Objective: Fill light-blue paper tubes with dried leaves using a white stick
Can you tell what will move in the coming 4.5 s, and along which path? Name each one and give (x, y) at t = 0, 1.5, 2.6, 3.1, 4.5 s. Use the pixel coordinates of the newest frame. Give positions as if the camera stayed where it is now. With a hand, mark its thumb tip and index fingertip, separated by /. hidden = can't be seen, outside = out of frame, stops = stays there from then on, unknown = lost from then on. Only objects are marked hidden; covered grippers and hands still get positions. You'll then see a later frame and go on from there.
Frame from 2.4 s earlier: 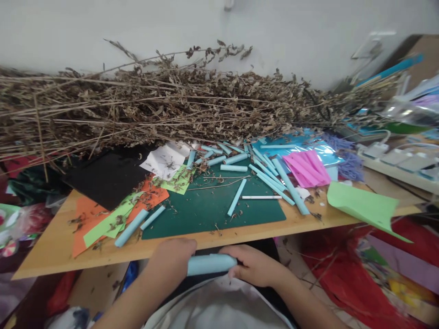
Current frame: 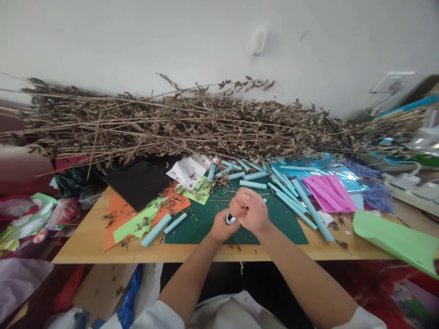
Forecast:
wide light-blue paper tube: (230, 219) hidden (214, 225) (190, 219) (199, 227)
white stick: (235, 217) hidden (292, 224) (286, 223) (286, 223)
right hand: (235, 196)/(239, 207) (223, 197)/(228, 209) (262, 216)/(261, 216) (265, 216)/(263, 213) (243, 180)/(240, 166)

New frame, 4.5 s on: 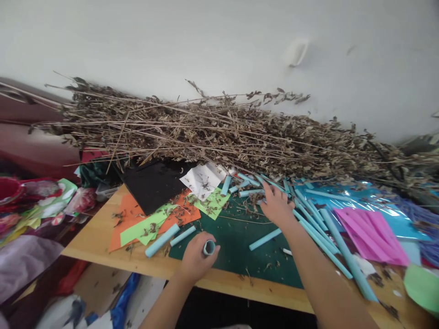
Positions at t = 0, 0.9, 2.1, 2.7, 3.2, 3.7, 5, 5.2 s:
wide light-blue paper tube: (209, 248) (199, 241) (200, 239) (198, 234) (197, 216) (206, 217) (233, 246) (232, 247)
pinch of dried leaves: hidden (232, 205) (236, 207) (220, 212) (224, 232) (262, 247) (244, 230) (236, 236)
left hand: (217, 247)/(216, 243) (208, 241)/(206, 242) (208, 240)/(206, 242) (207, 232)/(205, 225) (207, 209)/(205, 213) (219, 221)/(213, 220) (241, 247)/(237, 246) (241, 249)/(238, 246)
right hand: (263, 201)/(261, 184) (229, 207)/(228, 202) (229, 209)/(231, 207) (215, 213)/(216, 214) (222, 231)/(221, 235) (258, 245)/(252, 246) (246, 220)/(238, 224) (235, 232)/(235, 241)

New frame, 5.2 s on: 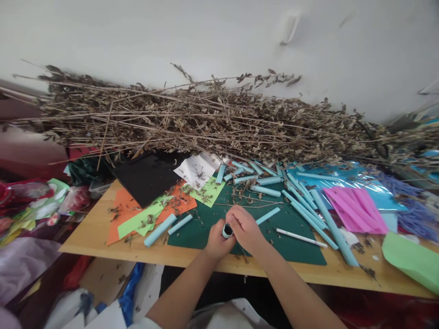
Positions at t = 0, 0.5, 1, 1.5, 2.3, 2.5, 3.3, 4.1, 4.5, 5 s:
wide light-blue paper tube: (227, 231) (225, 233) (226, 230) (230, 231) (246, 220) (246, 219) (246, 217) (240, 212) stops
pinch of dried leaves: (230, 220) (231, 230) (225, 229) hidden hidden hidden hidden hidden hidden hidden
pinch of dried leaves: hidden hidden hidden hidden hidden hidden (243, 171) (240, 206) stops
left hand: (235, 232)/(232, 230) (234, 233)/(232, 232) (234, 233)/(230, 231) (240, 233)/(237, 230) (250, 223)/(247, 219) (249, 224)/(247, 219) (249, 221)/(247, 217) stops
right hand: (228, 216)/(228, 224) (227, 234)/(223, 232) (232, 235)/(228, 236) (237, 235)/(233, 233) (234, 174)/(247, 176) (228, 176)/(243, 178) (238, 174)/(239, 172) (242, 206)/(241, 205) (243, 208)/(238, 209) (247, 212)/(243, 208)

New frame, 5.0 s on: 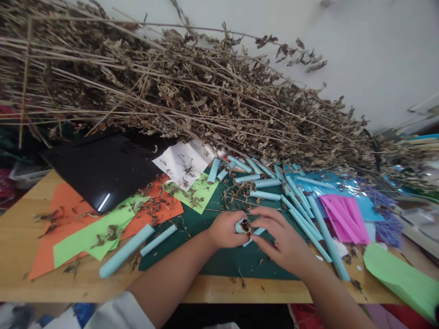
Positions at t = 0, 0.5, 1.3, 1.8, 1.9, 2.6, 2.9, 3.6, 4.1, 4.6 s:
pinch of dried leaves: hidden hidden (233, 168) (235, 172) (238, 170) (244, 227) (244, 228) (245, 230) hidden hidden
right hand: (257, 233)/(251, 226) (250, 231)/(247, 237) (231, 171)/(233, 168) (233, 175)/(236, 172) (236, 172)/(239, 171) (252, 229)/(246, 231) (248, 225)/(245, 232) (255, 240)/(247, 234) (252, 246)/(243, 236) (274, 190)/(264, 197)

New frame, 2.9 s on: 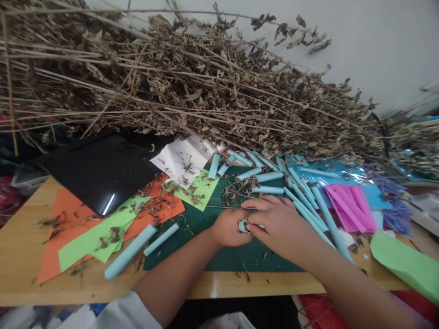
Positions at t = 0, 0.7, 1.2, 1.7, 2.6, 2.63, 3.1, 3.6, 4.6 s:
wide light-blue paper tube: (244, 226) (245, 227) (245, 226) (249, 227) (232, 209) (231, 207) (225, 203) (188, 200) (160, 204)
dried leafy sprig: (237, 190) (237, 190) (237, 190) (237, 190) (251, 191) (251, 191) (245, 212) (222, 232) (184, 249)
small bunch of dried leaves: hidden hidden hidden hidden hidden hidden (257, 204) (266, 196) (249, 200)
left hand: (251, 232)/(249, 228) (254, 235)/(252, 227) (251, 234)/(252, 227) (251, 235)/(250, 230) (246, 212)/(242, 207) (246, 211)/(241, 204) (239, 201)/(233, 204) (211, 196)/(203, 193) (183, 195)/(175, 193)
right hand: (250, 221)/(247, 229) (258, 237)/(249, 231) (254, 243)/(245, 233) (276, 184)/(266, 191) (253, 188)/(250, 186) (254, 190)/(250, 187) (257, 205)/(251, 204) (264, 190)/(257, 188) (240, 190)/(232, 189)

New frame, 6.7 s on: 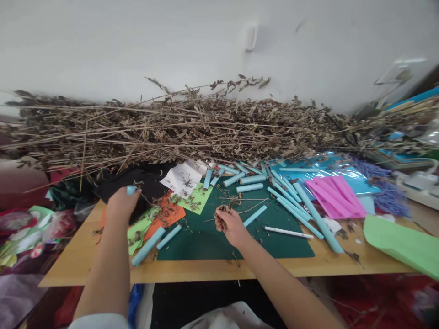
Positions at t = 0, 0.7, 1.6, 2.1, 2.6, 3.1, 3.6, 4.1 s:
wide light-blue paper tube: (187, 213) (216, 212) (223, 220) (217, 221) (239, 228) (217, 218) (221, 221) (229, 225)
dried leafy sprig: (169, 227) (144, 194) stops
small bunch of dried leaves: (222, 216) (235, 213) (236, 226) (240, 220) (242, 216) (245, 213) (240, 212) (241, 218)
right hand: (215, 206)/(212, 211) (224, 213)/(221, 215) (232, 222)/(230, 212) (247, 201)/(244, 215) unknown

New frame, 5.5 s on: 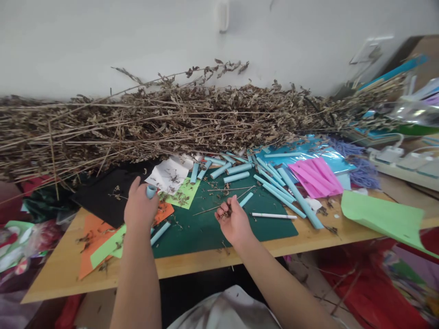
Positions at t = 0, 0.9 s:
wide light-blue paper tube: (150, 191) (202, 213)
left hand: (158, 193)/(157, 189) (213, 214)/(212, 214)

